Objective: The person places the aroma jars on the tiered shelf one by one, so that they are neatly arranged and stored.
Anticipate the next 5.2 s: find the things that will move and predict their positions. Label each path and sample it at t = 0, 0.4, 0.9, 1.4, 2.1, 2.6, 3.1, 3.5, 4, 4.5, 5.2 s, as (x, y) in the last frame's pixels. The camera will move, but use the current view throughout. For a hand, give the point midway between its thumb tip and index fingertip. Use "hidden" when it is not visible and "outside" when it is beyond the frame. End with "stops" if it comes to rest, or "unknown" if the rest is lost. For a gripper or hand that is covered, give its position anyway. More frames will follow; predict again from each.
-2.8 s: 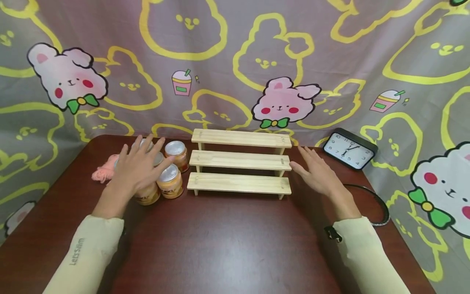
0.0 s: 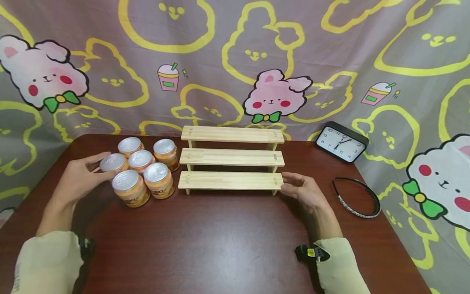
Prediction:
orange aroma jar with silver lid: (116, 168) (111, 163) (110, 156) (116, 148) (167, 145) (193, 141) (213, 140) (225, 136) (239, 130) (252, 126) (262, 122)
left hand: (113, 163) (107, 157) (102, 147) (110, 137) (164, 135) (192, 130) (214, 129) (226, 125) (241, 117) (255, 111) (265, 108)

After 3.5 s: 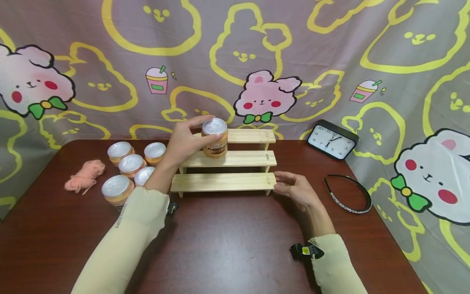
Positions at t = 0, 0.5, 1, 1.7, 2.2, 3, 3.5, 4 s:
orange aroma jar with silver lid: (215, 137) (229, 131) (242, 127) (252, 122) stops
left hand: (217, 126) (231, 118) (245, 112) (255, 108) (258, 108) (253, 107) (235, 109) (222, 113)

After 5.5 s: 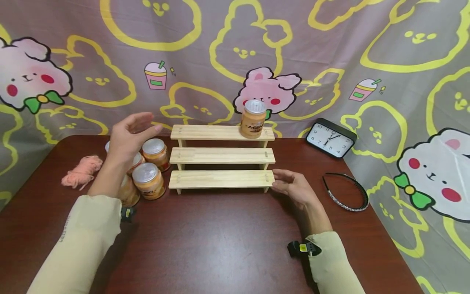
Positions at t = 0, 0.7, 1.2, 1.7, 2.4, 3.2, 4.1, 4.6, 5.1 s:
orange aroma jar with silver lid: (121, 149) (121, 149) (121, 149) (120, 149) (120, 148) (120, 146) (125, 133) (134, 127) (150, 125)
left hand: (157, 121) (130, 126) (117, 130) (120, 140) (118, 140) (116, 141) (118, 121) (128, 114) (145, 113)

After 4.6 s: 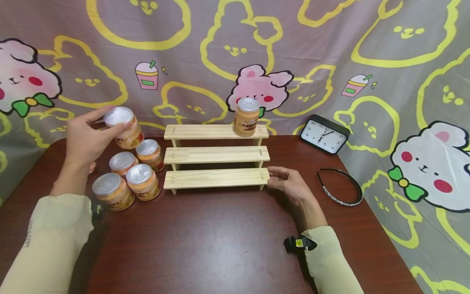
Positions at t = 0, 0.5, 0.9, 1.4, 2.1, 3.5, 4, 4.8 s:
orange aroma jar with silver lid: (125, 127) (141, 126) (157, 124) (171, 123) (186, 119) (191, 116) stops
left hand: (119, 115) (136, 113) (153, 110) (169, 109) (185, 105) (187, 101) (174, 106) (153, 119)

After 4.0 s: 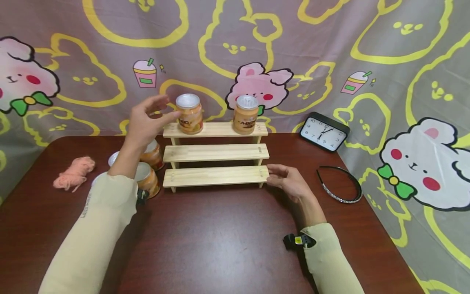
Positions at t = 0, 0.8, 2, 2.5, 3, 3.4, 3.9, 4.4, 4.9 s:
orange aroma jar with silver lid: (115, 160) (115, 160) (115, 160) (124, 163) (124, 161) (123, 158) (120, 154) (123, 148) (139, 145)
left hand: (172, 104) (151, 117) (125, 146) (129, 155) (127, 154) (125, 152) (116, 143) (118, 134) (131, 130)

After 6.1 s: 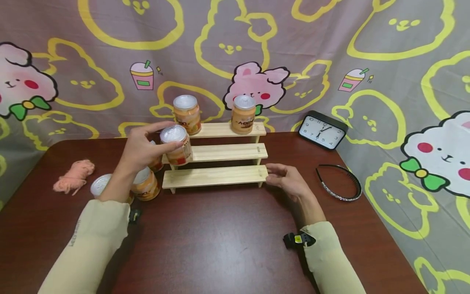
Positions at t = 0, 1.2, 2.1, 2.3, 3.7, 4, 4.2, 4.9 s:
orange aroma jar with silver lid: (177, 145) (219, 144) (240, 142) stops
left hand: (177, 134) (221, 134) (243, 133) (245, 132) (237, 129) (229, 129) (222, 132) (188, 132)

